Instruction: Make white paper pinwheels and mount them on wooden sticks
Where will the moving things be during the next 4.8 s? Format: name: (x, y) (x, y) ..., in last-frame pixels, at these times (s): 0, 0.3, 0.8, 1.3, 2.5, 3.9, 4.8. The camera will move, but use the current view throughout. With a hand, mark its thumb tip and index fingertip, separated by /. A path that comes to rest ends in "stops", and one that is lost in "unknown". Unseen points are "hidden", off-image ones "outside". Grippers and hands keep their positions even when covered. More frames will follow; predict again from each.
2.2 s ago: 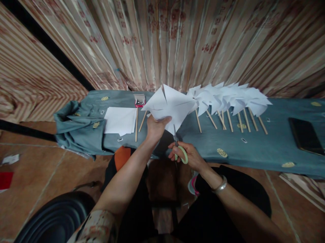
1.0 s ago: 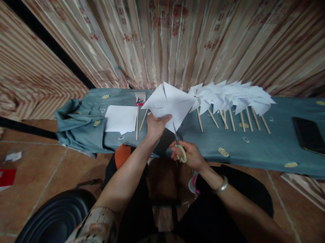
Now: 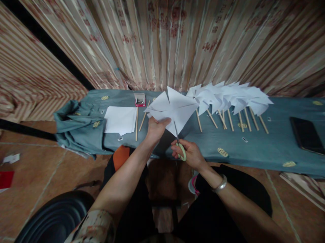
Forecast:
white paper square with diagonal slits: (172, 109) (174, 112) (175, 112) (175, 112) (165, 116) (166, 128) (168, 129)
scissors with light green handles: (178, 142) (180, 141) (180, 141) (180, 140) hidden (201, 131) (201, 131)
left hand: (171, 119)/(169, 117) (173, 121)/(170, 118) (174, 123)/(171, 120) (174, 124)/(172, 122) (167, 122)/(162, 117) (131, 115)/(134, 114) (143, 118)/(147, 117)

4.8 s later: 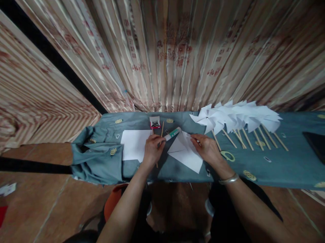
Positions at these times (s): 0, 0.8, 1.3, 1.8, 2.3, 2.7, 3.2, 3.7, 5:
green and white glue stick: (174, 133) (174, 133) (195, 135) (204, 133) (201, 141) (200, 143) (199, 144) (198, 143) (199, 146)
small white glue stick cap: (167, 138) (167, 137) (182, 141) (169, 136) stops
left hand: (163, 141)/(167, 140) (170, 139)/(170, 134) (185, 143)/(184, 139) (168, 139)/(173, 131) (196, 168)/(195, 153) stops
right hand: (193, 139)/(190, 137) (194, 142)/(189, 141) (196, 136)/(193, 136) (201, 134)/(198, 134) (195, 145)/(196, 142) (194, 147)/(195, 144) (194, 147)/(195, 144) (193, 147)/(194, 144) (193, 150)/(194, 146)

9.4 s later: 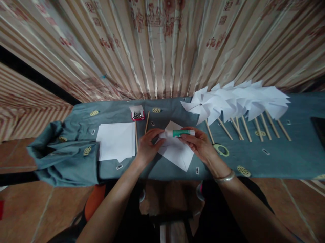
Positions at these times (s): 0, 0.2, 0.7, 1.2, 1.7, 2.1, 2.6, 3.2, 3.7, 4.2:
white paper square with diagonal slits: (177, 146) (177, 146) (177, 146) (177, 146) (177, 146) (183, 149) (180, 149) (181, 151) (183, 156) (183, 153)
green and white glue stick: (181, 133) (180, 135) (177, 138) (175, 137) (159, 123) stops
small white glue stick cap: (162, 135) (162, 136) (165, 140) (163, 140) (152, 129) stops
left hand: (164, 138)/(165, 132) (163, 139)/(165, 133) (165, 143)/(167, 137) (166, 143)/(168, 137) (156, 129)/(153, 122) (169, 156)/(172, 150) (175, 165)/(177, 161) (178, 164)/(179, 162) (179, 174)/(184, 166) (179, 169)/(184, 166)
right hand: (182, 136)/(183, 130) (180, 138)/(181, 132) (177, 139)/(178, 136) (175, 137)/(175, 136) (191, 137)/(190, 132) (206, 144)/(199, 139) (193, 168)/(182, 158) (189, 174)/(183, 159) (186, 163)/(186, 165) (190, 162)/(188, 160)

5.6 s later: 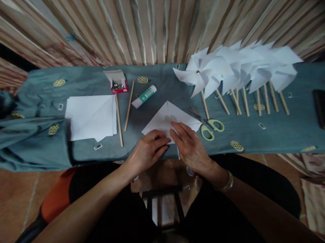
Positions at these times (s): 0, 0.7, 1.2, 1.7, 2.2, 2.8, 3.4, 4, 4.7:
left hand: (167, 145)/(172, 141) (151, 134)/(156, 132) (167, 149)/(169, 143) (165, 154)/(169, 152) (167, 155)/(172, 149) (166, 152)/(171, 147) stops
right hand: (178, 140)/(165, 131) (188, 140)/(180, 128) (188, 143)/(178, 136) (180, 144)/(178, 143) (177, 141)/(175, 142) (177, 141)/(174, 140) (177, 141)/(165, 135) (177, 141)/(166, 133) (178, 143)/(166, 134)

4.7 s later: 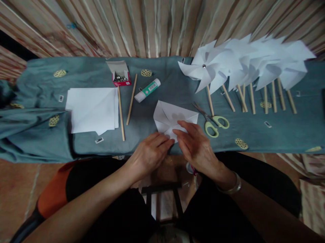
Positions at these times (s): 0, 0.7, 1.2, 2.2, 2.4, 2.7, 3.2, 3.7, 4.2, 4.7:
white paper square with diagonal slits: (173, 122) (174, 121) (173, 120) (165, 120) (166, 121) (168, 126) stops
left hand: (169, 147)/(176, 142) (169, 146)/(175, 142) (170, 146)/(173, 144) (172, 146)/(173, 142) (168, 145)/(169, 143) (166, 149)/(168, 148) (166, 154)/(172, 148) (166, 153)/(171, 146) (167, 152)/(170, 148) (170, 154)/(170, 148)
right hand: (181, 139)/(169, 129) (181, 138)/(168, 127) (179, 138)/(164, 129) (187, 139)/(179, 128) (194, 139)/(181, 128) (183, 141)/(179, 137) (173, 139)/(171, 133) (173, 138)/(170, 132) (173, 138)/(166, 132) (173, 141)/(159, 131)

